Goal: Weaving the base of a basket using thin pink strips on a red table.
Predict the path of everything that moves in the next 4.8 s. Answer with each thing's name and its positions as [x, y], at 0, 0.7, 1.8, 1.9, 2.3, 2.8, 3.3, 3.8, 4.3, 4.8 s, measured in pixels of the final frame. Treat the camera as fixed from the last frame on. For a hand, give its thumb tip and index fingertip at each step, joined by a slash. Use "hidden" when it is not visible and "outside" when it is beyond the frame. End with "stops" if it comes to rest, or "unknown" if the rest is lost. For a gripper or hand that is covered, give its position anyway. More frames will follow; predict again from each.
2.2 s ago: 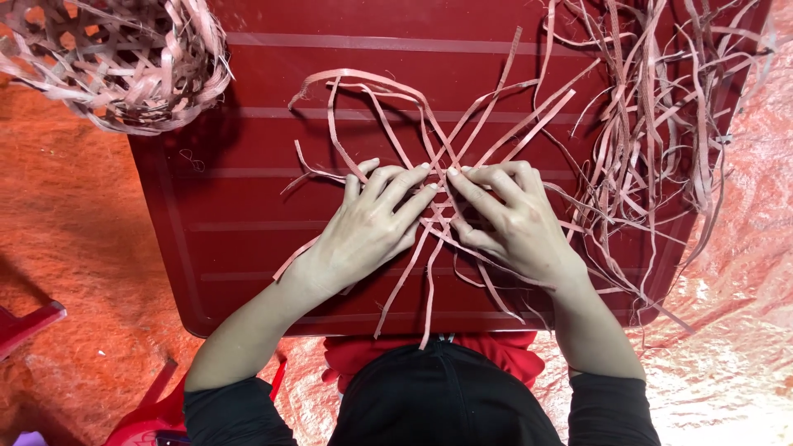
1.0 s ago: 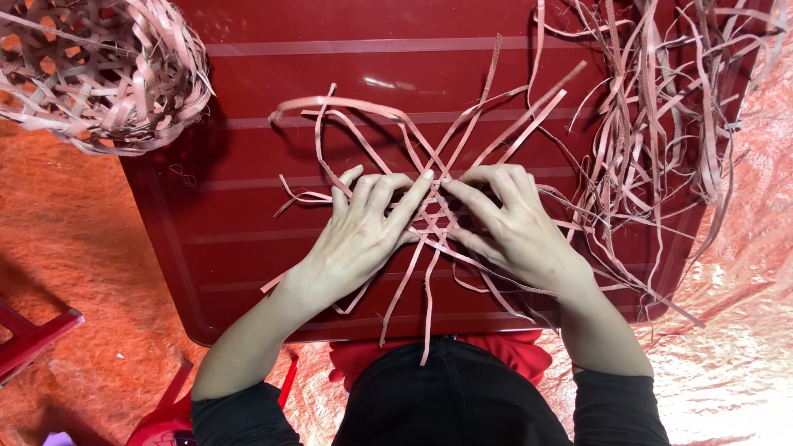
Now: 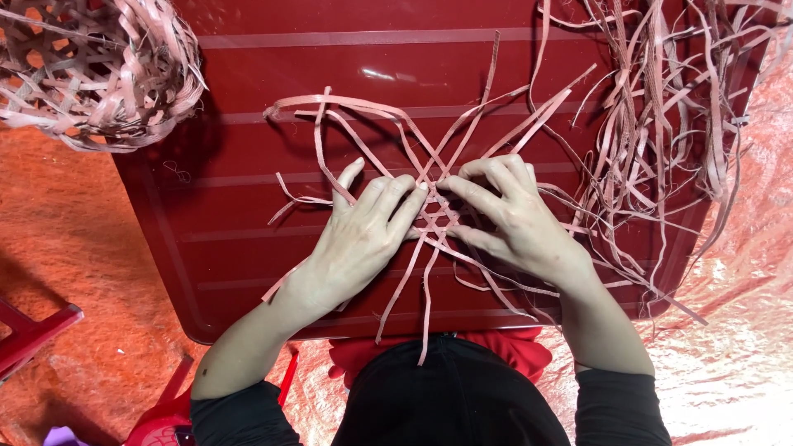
left hand: [419, 231]/[422, 189] [415, 233]/[421, 191] [384, 205]/[398, 185] [384, 204]/[393, 191] [383, 201]/[385, 195] [385, 204]/[387, 198] [384, 202]/[390, 202] [385, 207]/[392, 206] [385, 205]/[389, 207] [395, 198]/[376, 196]
right hand: [449, 229]/[443, 183] [449, 230]/[442, 187] [452, 249]/[452, 231] [452, 249]/[456, 235] [452, 251]/[460, 243] [453, 254]/[455, 241] [454, 256]/[450, 240] [449, 252]/[456, 241] stops

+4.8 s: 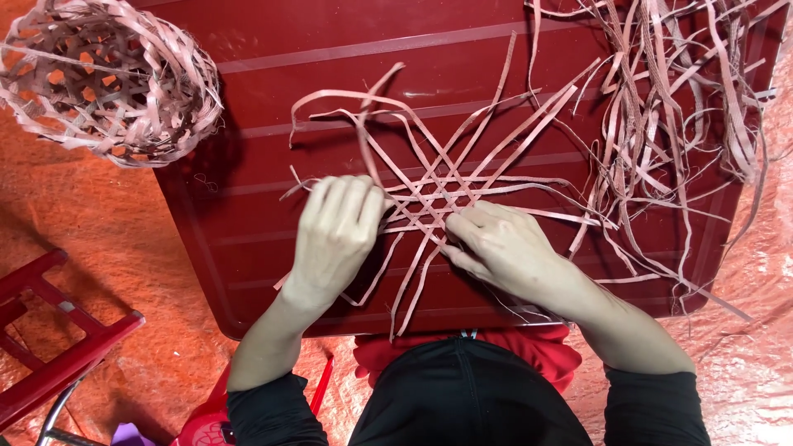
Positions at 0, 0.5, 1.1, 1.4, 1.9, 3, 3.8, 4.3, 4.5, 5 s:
flat woven lattice of pink strips: [439, 204] [438, 206] [437, 206] [436, 206] [436, 206] [437, 209] [443, 228] [429, 209] stops
left hand: [391, 196]/[374, 195] [397, 200]/[384, 207] [402, 202]/[383, 205] [377, 222]/[366, 209] [391, 225]/[392, 221] [396, 222]/[386, 229] [399, 264]/[388, 257] [425, 288]/[416, 258] [406, 293]/[397, 259] [411, 241]/[418, 182]
right hand: [448, 249]/[457, 236] [448, 250]/[458, 237] [446, 252]/[458, 238] [446, 253]/[461, 240] [445, 252]/[461, 240] [448, 255]/[459, 238] [493, 251]/[487, 233] [505, 225]/[486, 219] [507, 224]/[484, 216] [465, 232]/[467, 218]

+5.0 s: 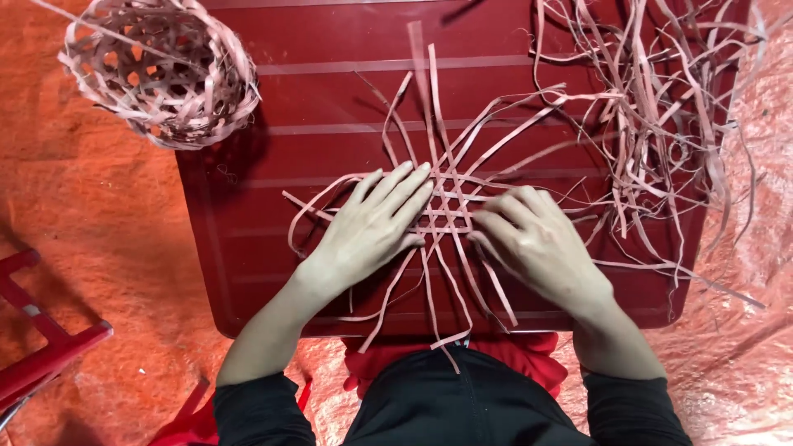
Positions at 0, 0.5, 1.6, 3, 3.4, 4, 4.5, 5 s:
left hand: [420, 241]/[434, 183] [406, 243]/[423, 196] [415, 243]/[426, 206] [425, 234]/[425, 217] [424, 231]/[426, 217] [423, 226]/[427, 216] [428, 217]/[435, 198] [426, 230]/[429, 197]
right hand: [475, 231]/[477, 218] [440, 240]/[447, 180] [450, 230]/[448, 185] [452, 228]/[450, 186] [452, 229]/[450, 186] [447, 230]/[451, 187] [445, 234]/[449, 194] [444, 235]/[448, 197]

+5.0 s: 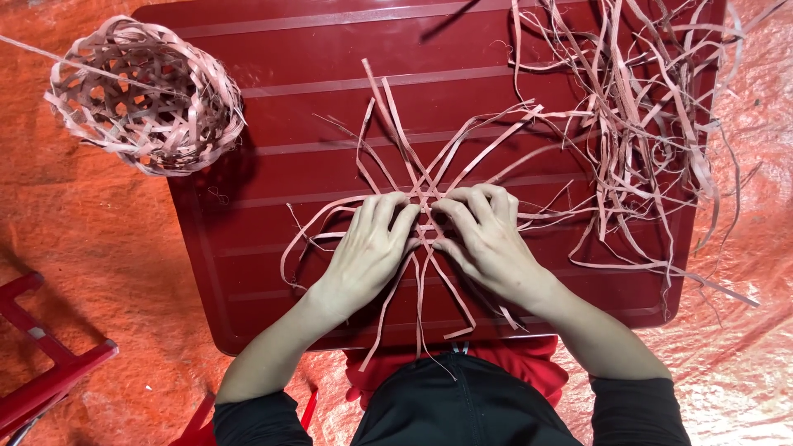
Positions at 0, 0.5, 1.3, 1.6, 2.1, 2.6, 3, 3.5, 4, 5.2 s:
left hand: [417, 241]/[417, 208] [415, 244]/[425, 211] [414, 242]/[420, 213] [410, 246]/[421, 216] [412, 232]/[424, 220] [413, 230]/[421, 225] [414, 241]/[415, 193] [415, 243]/[418, 188] [414, 243]/[418, 195] [412, 247]/[414, 201]

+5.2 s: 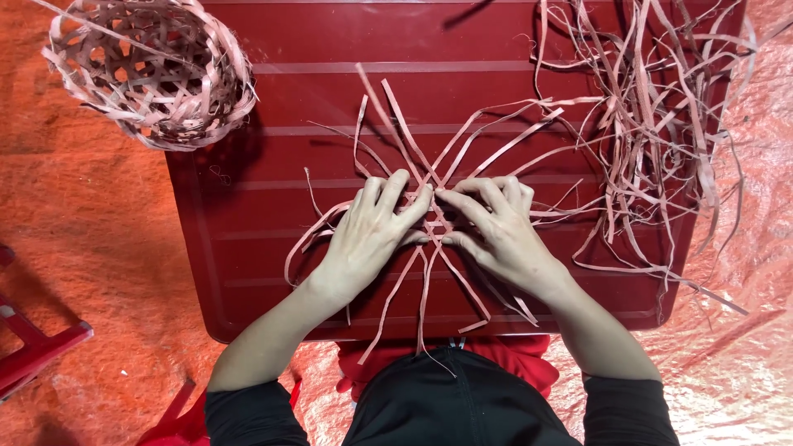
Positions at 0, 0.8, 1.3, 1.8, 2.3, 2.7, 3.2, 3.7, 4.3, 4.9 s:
left hand: [420, 240]/[427, 193] [413, 246]/[426, 193] [409, 233]/[427, 198] [410, 233]/[423, 199] [412, 244]/[425, 198] [409, 230]/[417, 189] [407, 229]/[425, 195] [410, 237]/[421, 191] [411, 239]/[424, 195] [432, 229]/[428, 198]
right hand: [444, 240]/[439, 192] [447, 240]/[444, 203] [449, 241]/[446, 205] [450, 239]/[444, 206] [449, 238]/[445, 202] [453, 237]/[449, 194] [449, 235]/[446, 198] [461, 225]/[461, 190] [456, 237]/[455, 191] [453, 234]/[456, 194]

